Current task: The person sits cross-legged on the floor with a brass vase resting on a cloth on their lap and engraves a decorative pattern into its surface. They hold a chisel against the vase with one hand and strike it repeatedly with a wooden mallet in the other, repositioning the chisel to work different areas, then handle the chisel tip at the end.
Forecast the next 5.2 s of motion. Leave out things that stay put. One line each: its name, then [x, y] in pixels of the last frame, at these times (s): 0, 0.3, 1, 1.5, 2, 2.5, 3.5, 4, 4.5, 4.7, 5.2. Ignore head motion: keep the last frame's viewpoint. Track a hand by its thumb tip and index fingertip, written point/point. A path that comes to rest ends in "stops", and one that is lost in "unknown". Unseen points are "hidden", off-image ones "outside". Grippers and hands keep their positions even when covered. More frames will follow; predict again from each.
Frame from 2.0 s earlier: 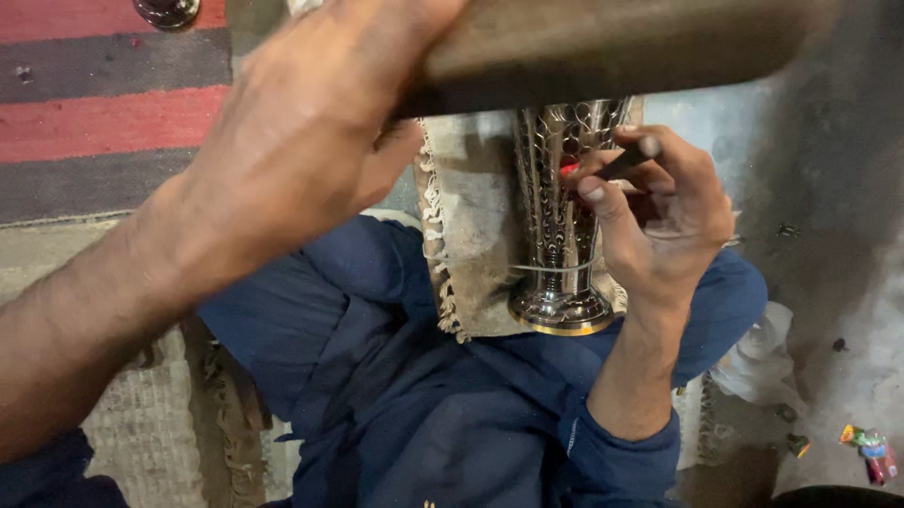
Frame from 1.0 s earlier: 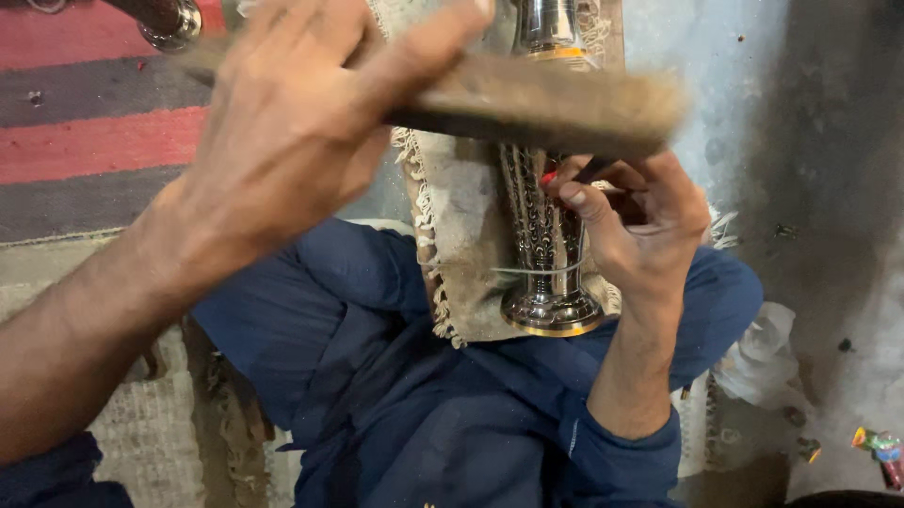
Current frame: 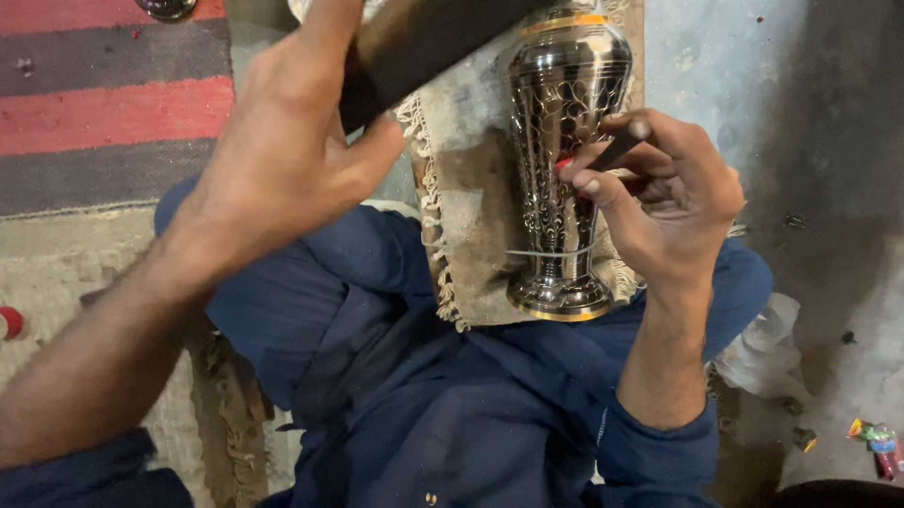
wooden mallet stick: [403, 49] [474, 41] [404, 62] [451, 35] [386, 64] [382, 118] [405, 71] [391, 95] [377, 57] [390, 63] [387, 117]
dark metal chisel: [607, 155] [605, 156] [600, 160] [596, 162] [602, 159] [565, 163] [578, 160] [577, 159] [573, 164] stops
left hand: [398, 114]/outside [378, 93]/outside [386, 78]/outside [384, 86]/[451, 17] [426, 138]/[418, 23] [349, 140]/[395, 62] [369, 149]/[397, 29] [369, 120]/[413, 17] [368, 137]/[422, 34] [355, 139]/[428, 46] [372, 132]/[429, 36]
right hand: [589, 165]/[625, 128] [587, 165]/[621, 125] [587, 167]/[613, 130] [583, 175]/[609, 130] [586, 171]/[611, 129] [573, 174]/[580, 126] [565, 173]/[583, 123] [562, 172]/[578, 123] [559, 176]/[570, 124] [562, 178]/[574, 129] [559, 184]/[566, 133]

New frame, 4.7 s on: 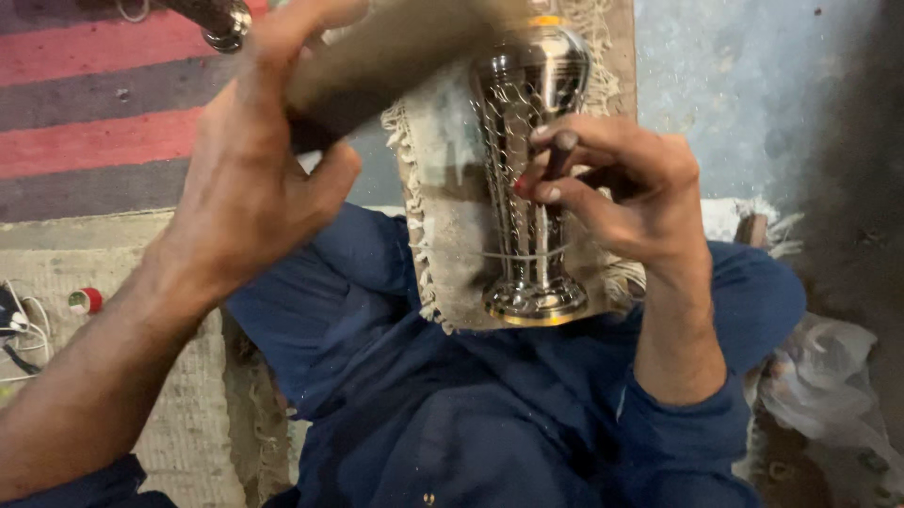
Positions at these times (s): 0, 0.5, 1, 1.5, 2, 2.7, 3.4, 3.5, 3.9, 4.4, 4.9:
wooden mallet stick: [367, 73] [363, 123] [368, 109] [340, 168] [369, 248] [370, 254] [368, 146] [390, 120] [423, 32] [386, 80] [346, 83]
dark metal chisel: [552, 169] [550, 168] [546, 163] [548, 164] [713, 112] [642, 162] [604, 163] [605, 161] [608, 157] [609, 154] [597, 161]
engraved brass vase with gold bands: [531, 106] [531, 106] [531, 106] [531, 106] [531, 106] [516, 103] [498, 124] stops
left hand: [334, 144]/[378, 54] [345, 137]/[374, 44] [409, 183]/[388, 105] [327, 205]/[337, 129] [452, 273]/[454, 228] [564, 326]/[579, 314] [379, 221]/[369, 158] [374, 192]/[373, 113] [374, 101]/outside [351, 82]/[418, 11] [373, 94]/[402, 7]
right hand: [546, 182]/[551, 131] [543, 188]/[542, 135] [542, 182]/[543, 127] [566, 169]/[569, 119] [688, 131]/[737, 73] [615, 171]/[660, 129] [588, 169]/[626, 128] [586, 168]/[628, 125] [587, 165]/[630, 128] [587, 165]/[625, 132] [586, 165]/[619, 127]

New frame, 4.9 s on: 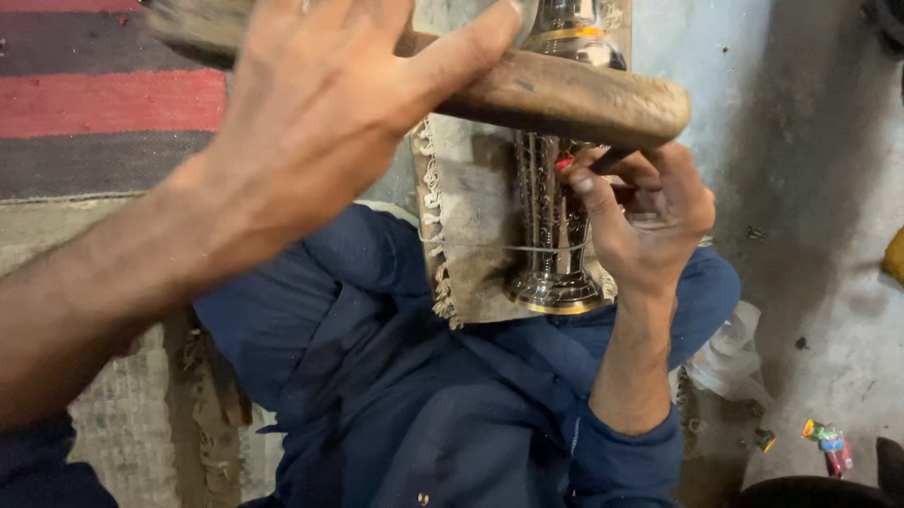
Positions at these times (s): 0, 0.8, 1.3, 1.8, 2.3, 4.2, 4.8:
wooden mallet stick: [424, 73] [432, 59] [497, 31] [497, 18] [395, 46] [497, 17] [507, 18]
dark metal chisel: [600, 164] [599, 164] [592, 167] [607, 157] [653, 139] [631, 131] [629, 138]
left hand: [416, 85]/[487, 4] [419, 58]/outside [409, 66]/outside [421, 69]/outside [370, 64]/outside [369, 43]/outside [416, 26]/outside
right hand: [588, 167]/[624, 135] [584, 172]/[611, 146] [583, 174]/[605, 143] [584, 167]/[617, 137] [645, 147]/[685, 114] [610, 126]/[663, 106] [617, 136]/[670, 113]

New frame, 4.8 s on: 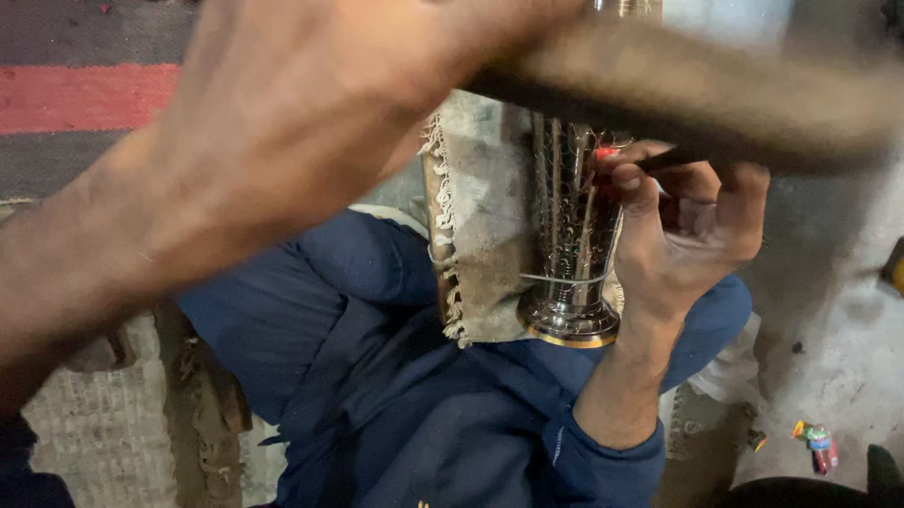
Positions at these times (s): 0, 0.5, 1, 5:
wooden mallet stick: [551, 63] [504, 60] [567, 42] hidden
dark metal chisel: [653, 162] [654, 163] [652, 162] [739, 129]
left hand: [443, 57]/[527, 9] [424, 53]/[493, 14] [422, 45]/[497, 13] unknown
right hand: [639, 159]/[698, 141] [630, 160]/[694, 142] [627, 159]/[683, 145] [710, 137]/[753, 109]

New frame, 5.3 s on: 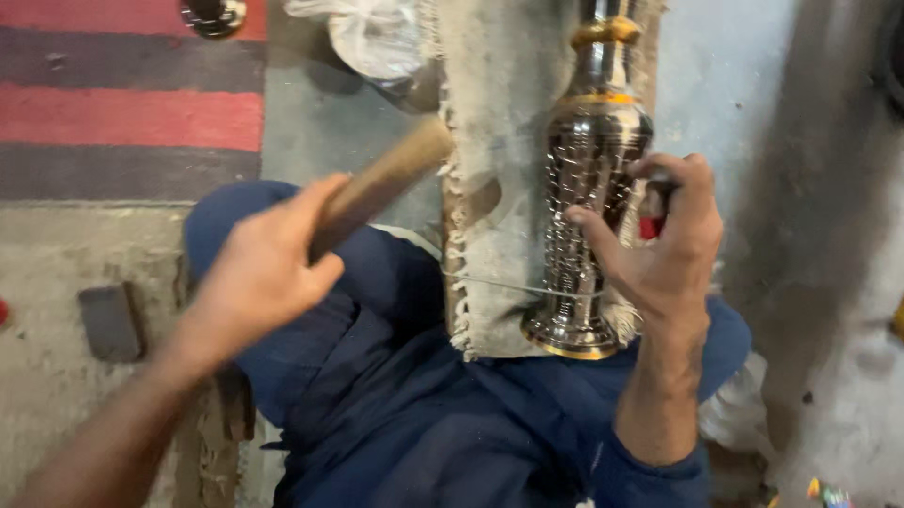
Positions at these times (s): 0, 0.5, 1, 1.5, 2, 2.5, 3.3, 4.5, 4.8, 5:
wooden mallet stick: [353, 205] [307, 242] [272, 280] [286, 308] [331, 330] [329, 304] [375, 153] [542, 69] [606, 37] [605, 34]
dark metal chisel: [661, 190] [678, 200] [687, 205] [733, 300] [715, 288] [725, 214] [653, 175] [637, 171] stops
left hand: [339, 252]/[342, 165] [319, 279]/[286, 209] [301, 305]/[257, 259] [300, 335]/[260, 279] [329, 358]/[335, 292] [333, 323]/[333, 274] [443, 221]/[435, 160] unknown
right hand: [616, 199]/[672, 177] [630, 103]/[636, 99] [662, 189]/[677, 193] [717, 287]/[734, 283] [708, 282]/[706, 269] [733, 214]/[741, 195] [631, 175]/[680, 145] [615, 170]/[670, 150] stops

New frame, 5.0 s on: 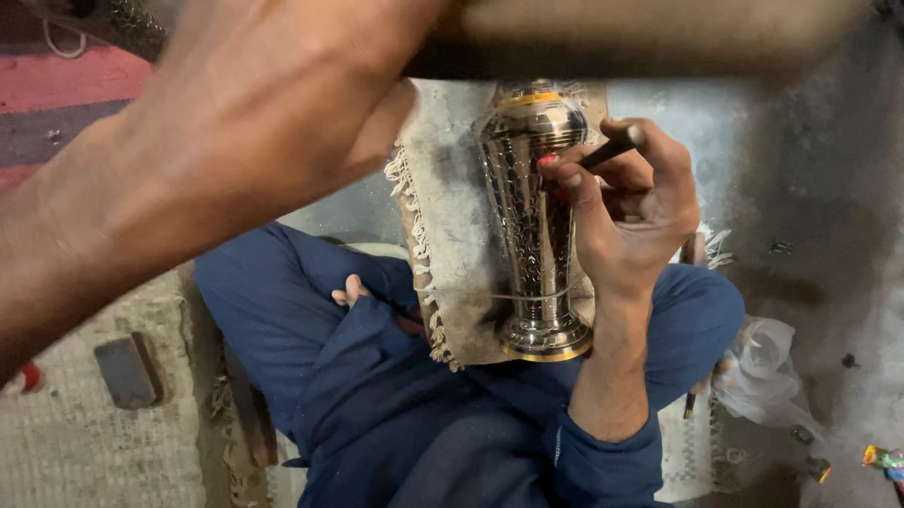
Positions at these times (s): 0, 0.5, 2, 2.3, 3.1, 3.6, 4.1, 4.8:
wooden mallet stick: [508, 31] [416, 51] outside [429, 97] [456, 71] [466, 94] [382, 93] [382, 69]
dark metal chisel: [596, 157] [589, 158] [584, 148] [590, 154] [579, 162] [578, 164] [577, 171] [573, 171]
left hand: [361, 42]/[454, 2] [383, 30]/outside [408, 34]/outside [370, 154]/[409, 47] [384, 151]/[437, 16] [380, 140]/[441, 8] [348, 92]/[443, 33] [368, 59]/outside
right hand: [574, 160]/[616, 132] [570, 165]/[610, 131] [564, 159]/[601, 123] [572, 160]/[600, 112] [558, 172]/[593, 131] [563, 174]/[591, 141] [560, 175]/[591, 139] [560, 179]/[581, 141]

